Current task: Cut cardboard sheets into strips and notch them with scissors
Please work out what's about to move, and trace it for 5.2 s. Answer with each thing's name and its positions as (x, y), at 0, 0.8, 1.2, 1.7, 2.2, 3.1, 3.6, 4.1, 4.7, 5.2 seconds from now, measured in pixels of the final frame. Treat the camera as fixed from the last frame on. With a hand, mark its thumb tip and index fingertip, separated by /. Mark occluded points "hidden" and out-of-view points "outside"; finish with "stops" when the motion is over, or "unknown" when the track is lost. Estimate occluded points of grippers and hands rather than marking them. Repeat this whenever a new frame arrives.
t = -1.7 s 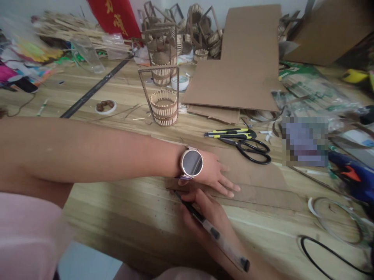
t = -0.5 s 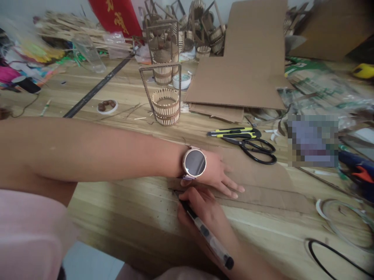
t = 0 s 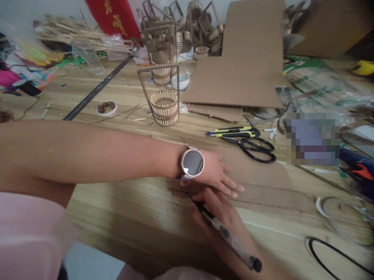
black and clear pen: (221, 229) (238, 231) (234, 229) (274, 237) (244, 184) (219, 141) stops
yellow and black utility knife: (234, 132) (234, 132) (234, 132) (234, 132) (234, 132) (234, 132) (234, 132) (246, 122) (265, 206) (261, 209)
small creased cardboard sheet: (246, 181) (246, 181) (246, 181) (246, 181) (235, 182) (234, 182) (228, 181) (226, 179) (224, 174) (225, 175)
left hand: (185, 171)/(230, 202) (189, 169)/(229, 202) (189, 170)/(229, 202) (188, 171)/(226, 203) (187, 179)/(225, 190) (198, 189)/(201, 178) (219, 208)/(217, 199) (201, 194)/(210, 192) (190, 190)/(205, 184) (196, 192)/(207, 185)
right hand: (199, 204)/(192, 205) (208, 208)/(204, 211) (205, 203)/(201, 208) (234, 209)/(233, 215) unknown

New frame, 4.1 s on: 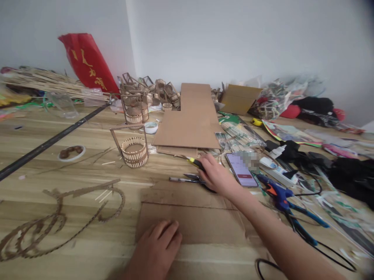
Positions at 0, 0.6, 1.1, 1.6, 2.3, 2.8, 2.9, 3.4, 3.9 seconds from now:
yellow and black utility knife: (196, 162) (214, 235) (213, 239) (212, 243) (226, 249) (200, 230) (199, 230) (195, 230) (192, 229)
small creased cardboard sheet: (191, 215) (188, 210) (189, 210) (188, 210) (187, 207) (193, 206) stops
left hand: (170, 238)/(179, 233) (157, 237)/(174, 225) (164, 237)/(175, 225) (164, 237)/(174, 225) (161, 230)/(167, 220) (189, 210)/(189, 192) stops
right hand: (197, 170)/(194, 167) (209, 217)/(201, 219) (205, 219)/(202, 227) (201, 225)/(199, 228) (212, 239)/(215, 254) (201, 233)/(203, 232) (201, 234)/(204, 236) (205, 232)/(201, 231) (213, 229)/(203, 234)

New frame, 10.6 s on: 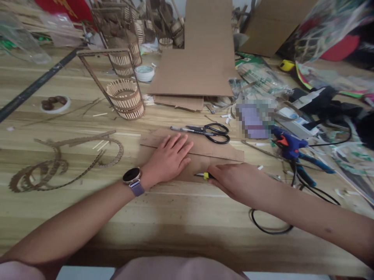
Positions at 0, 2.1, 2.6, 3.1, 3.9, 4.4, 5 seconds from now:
yellow and black utility knife: (208, 177) (249, 184) hidden hidden (177, 171) (172, 171) (175, 172)
small creased cardboard sheet: (193, 159) hidden hidden (193, 159) (193, 150) stops
right hand: (212, 178)/(214, 178) (254, 180)/(250, 182) unknown

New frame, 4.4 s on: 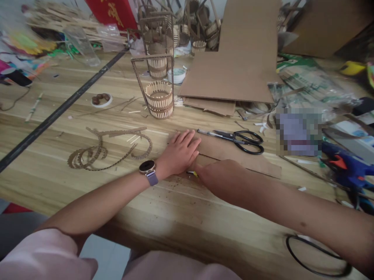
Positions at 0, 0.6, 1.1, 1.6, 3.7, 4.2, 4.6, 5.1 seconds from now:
yellow and black utility knife: (195, 174) (198, 176) (212, 180) (248, 191) (254, 182) (264, 172) (202, 178) (199, 176)
small creased cardboard sheet: (219, 156) (218, 156) (219, 160) (218, 164) (216, 165) (222, 159) (222, 153) (221, 152)
right hand: (208, 174)/(201, 175) (219, 174)/(208, 182) (234, 184)/(220, 185) (253, 191)/(249, 194) (257, 193)/(245, 180) (260, 176)/(259, 172) (205, 179)/(207, 177) (209, 175)/(201, 172)

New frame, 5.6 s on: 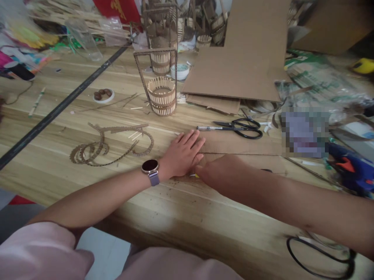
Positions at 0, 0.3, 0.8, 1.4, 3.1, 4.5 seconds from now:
yellow and black utility knife: (197, 176) (203, 176) (214, 177) (208, 176) (238, 172) (185, 176)
right hand: (215, 169)/(202, 170) (222, 171)/(213, 176) (238, 172)/(224, 178) (213, 178)/(216, 177) (234, 173)/(234, 173) (202, 171)/(198, 175)

